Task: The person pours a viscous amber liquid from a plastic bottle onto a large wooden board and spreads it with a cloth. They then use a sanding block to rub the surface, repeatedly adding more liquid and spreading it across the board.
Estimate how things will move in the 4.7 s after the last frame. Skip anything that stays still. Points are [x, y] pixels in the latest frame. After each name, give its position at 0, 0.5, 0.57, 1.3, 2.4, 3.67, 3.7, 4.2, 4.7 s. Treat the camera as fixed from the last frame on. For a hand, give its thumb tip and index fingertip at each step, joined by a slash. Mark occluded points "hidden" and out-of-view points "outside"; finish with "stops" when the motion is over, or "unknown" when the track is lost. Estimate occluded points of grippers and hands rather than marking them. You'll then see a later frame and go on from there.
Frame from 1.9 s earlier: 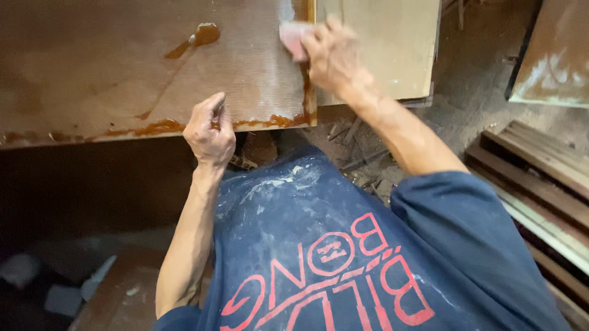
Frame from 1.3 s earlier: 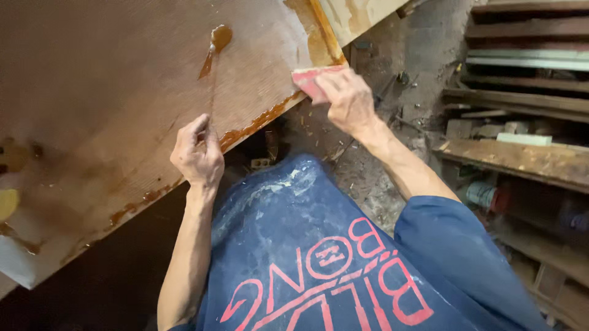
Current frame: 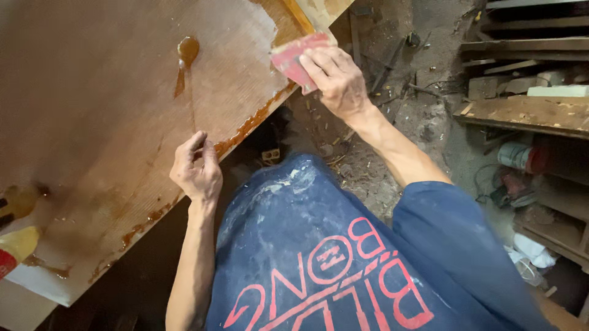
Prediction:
pink flat scraper pad: [301, 60] [292, 52] [283, 62] [268, 94] [245, 113] [226, 121] [222, 124] [167, 161] [177, 179]
left hand: [208, 140]/[201, 133] [202, 151]/[194, 145] [198, 157]/[190, 152] [184, 180]/[175, 176] [169, 207]/[160, 203] [154, 278]/[146, 275] [152, 280]/[145, 276] [128, 277]/[120, 272] [115, 288]/[105, 285]
right hand: [309, 83]/[304, 66] [310, 69]/[304, 55] [298, 84]/[293, 72] [293, 101]/[284, 89] [261, 120]/[250, 110] [255, 132]/[245, 121] [263, 123]/[252, 111] [180, 179]/[183, 177] [184, 182]/[179, 178]

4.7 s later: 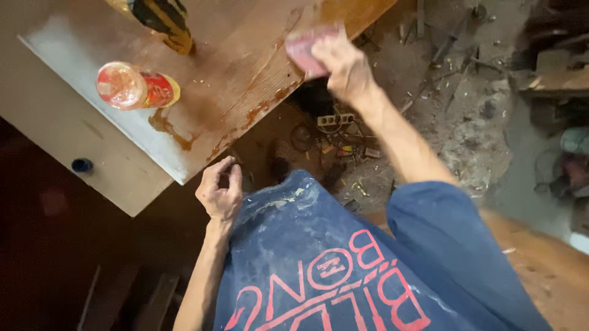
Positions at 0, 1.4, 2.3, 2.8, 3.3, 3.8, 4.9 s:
pink flat scraper pad: [311, 52] [271, 99] [212, 134] [241, 101] [155, 162] [176, 187] [244, 119]
left hand: [235, 164]/[227, 158] [214, 182]/[208, 177] [154, 204]/[146, 199] [171, 206]/[163, 200] [145, 209]/[136, 203] [139, 213]/[130, 207] [160, 206]/[152, 200]
right hand: [319, 53]/[311, 53] [298, 103]/[284, 97] [218, 153]/[214, 137] [256, 123]/[255, 108] [175, 177]/[168, 161] [192, 200]/[180, 188] [258, 133]/[249, 122]

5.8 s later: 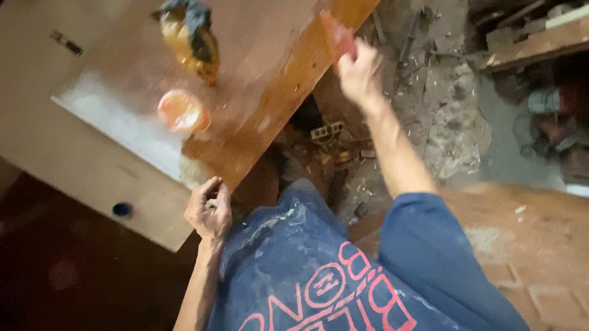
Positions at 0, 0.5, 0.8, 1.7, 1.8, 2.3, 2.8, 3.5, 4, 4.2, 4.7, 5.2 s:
pink flat scraper pad: [338, 37] outside outside outside outside outside outside outside outside outside outside outside
left hand: [222, 185]/[215, 180] [282, 68]/[276, 55] [258, 22]/[250, 7] [256, 25]/[244, 14] stops
right hand: [348, 54]/[343, 54] outside outside outside outside outside outside outside outside outside outside outside

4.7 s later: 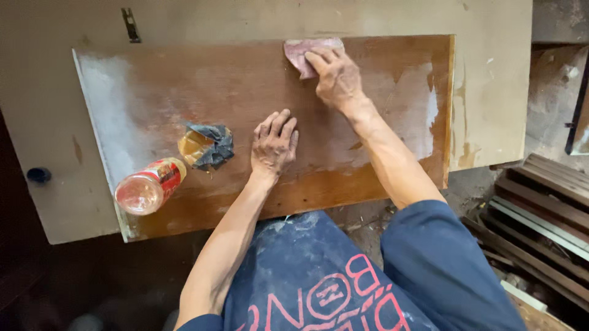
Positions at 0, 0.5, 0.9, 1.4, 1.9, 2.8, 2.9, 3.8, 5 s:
pink flat scraper pad: [307, 54] [340, 61] [396, 67] [386, 139] [417, 116] [310, 52] [300, 83] [363, 117] [301, 129]
amber plastic bottle with black wrapping: [205, 146] [205, 146] [205, 146] [205, 146] [205, 146] [205, 146] [205, 146] [294, 124] [347, 92]
left hand: [296, 131]/[294, 117] [296, 132]/[294, 118] [297, 131]/[296, 117] [296, 130]/[295, 117] [295, 130]/[293, 117] [288, 206]/[286, 198] [269, 219]/[261, 216] [347, 99]/[331, 87] [363, 101]/[347, 78]
right hand: [323, 67]/[307, 49] [353, 74]/[345, 63] [408, 92]/[395, 82] [413, 161]/[383, 143] [435, 131]/[431, 120] [326, 72]/[319, 65] [327, 92]/[319, 81] [367, 131]/[364, 123] [310, 148]/[309, 135]

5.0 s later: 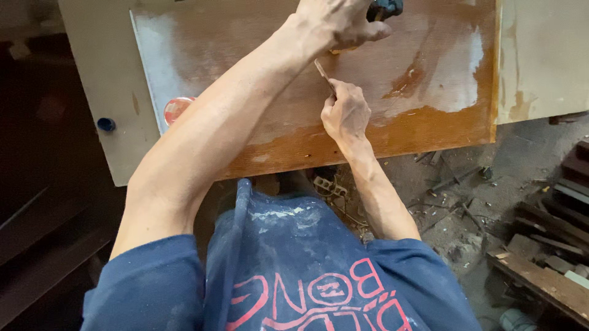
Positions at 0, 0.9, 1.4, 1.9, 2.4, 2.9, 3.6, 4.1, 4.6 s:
pink flat scraper pad: [324, 75] [348, 82] [354, 59] [314, 52] [278, 62] [308, 2] outside [272, 7] [253, 12]
amber plastic bottle with black wrapping: [368, 18] hidden hidden [397, 22] stops
right hand: [334, 95]/[332, 81] [351, 94]/[354, 81] [351, 73]/[354, 60] [324, 74]/[322, 61] [312, 77]/[291, 68] [326, 19]/[314, 10] [357, 16]/[354, 2] [292, 23]/[278, 8] [276, 20]/[258, 8]

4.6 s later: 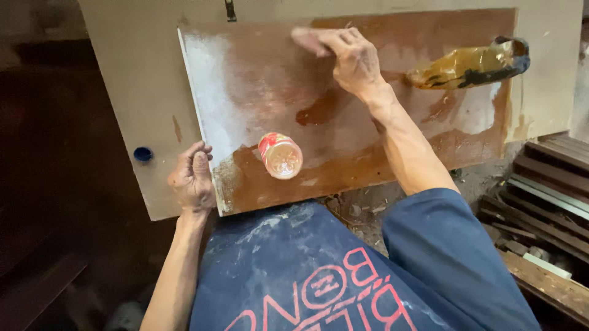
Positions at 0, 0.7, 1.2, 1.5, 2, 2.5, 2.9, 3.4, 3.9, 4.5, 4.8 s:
pink flat scraper pad: [313, 40] [353, 29] [282, 60] [268, 63] [303, 36] [263, 44] [381, 22] [221, 44] [238, 41] [318, 73] [331, 80]
left hand: [203, 154]/[203, 144] [205, 149]/[206, 140] [193, 156]/[192, 147] [195, 155]/[196, 145] [198, 152]/[200, 143] [203, 149]/[205, 140] [208, 151]/[209, 142] [185, 161]/[186, 152] [188, 164]/[189, 156] [245, 168]/[225, 135] [290, 150]/[268, 120]
right hand: [334, 50]/[320, 37] [369, 53]/[362, 38] [306, 64]/[287, 46] [296, 65]/[273, 51] [329, 60]/[315, 54] [287, 69]/[282, 62] [383, 44]/[378, 37] [249, 58]/[227, 39] [267, 64]/[250, 53] [344, 90]/[334, 77] [355, 98]/[346, 83]

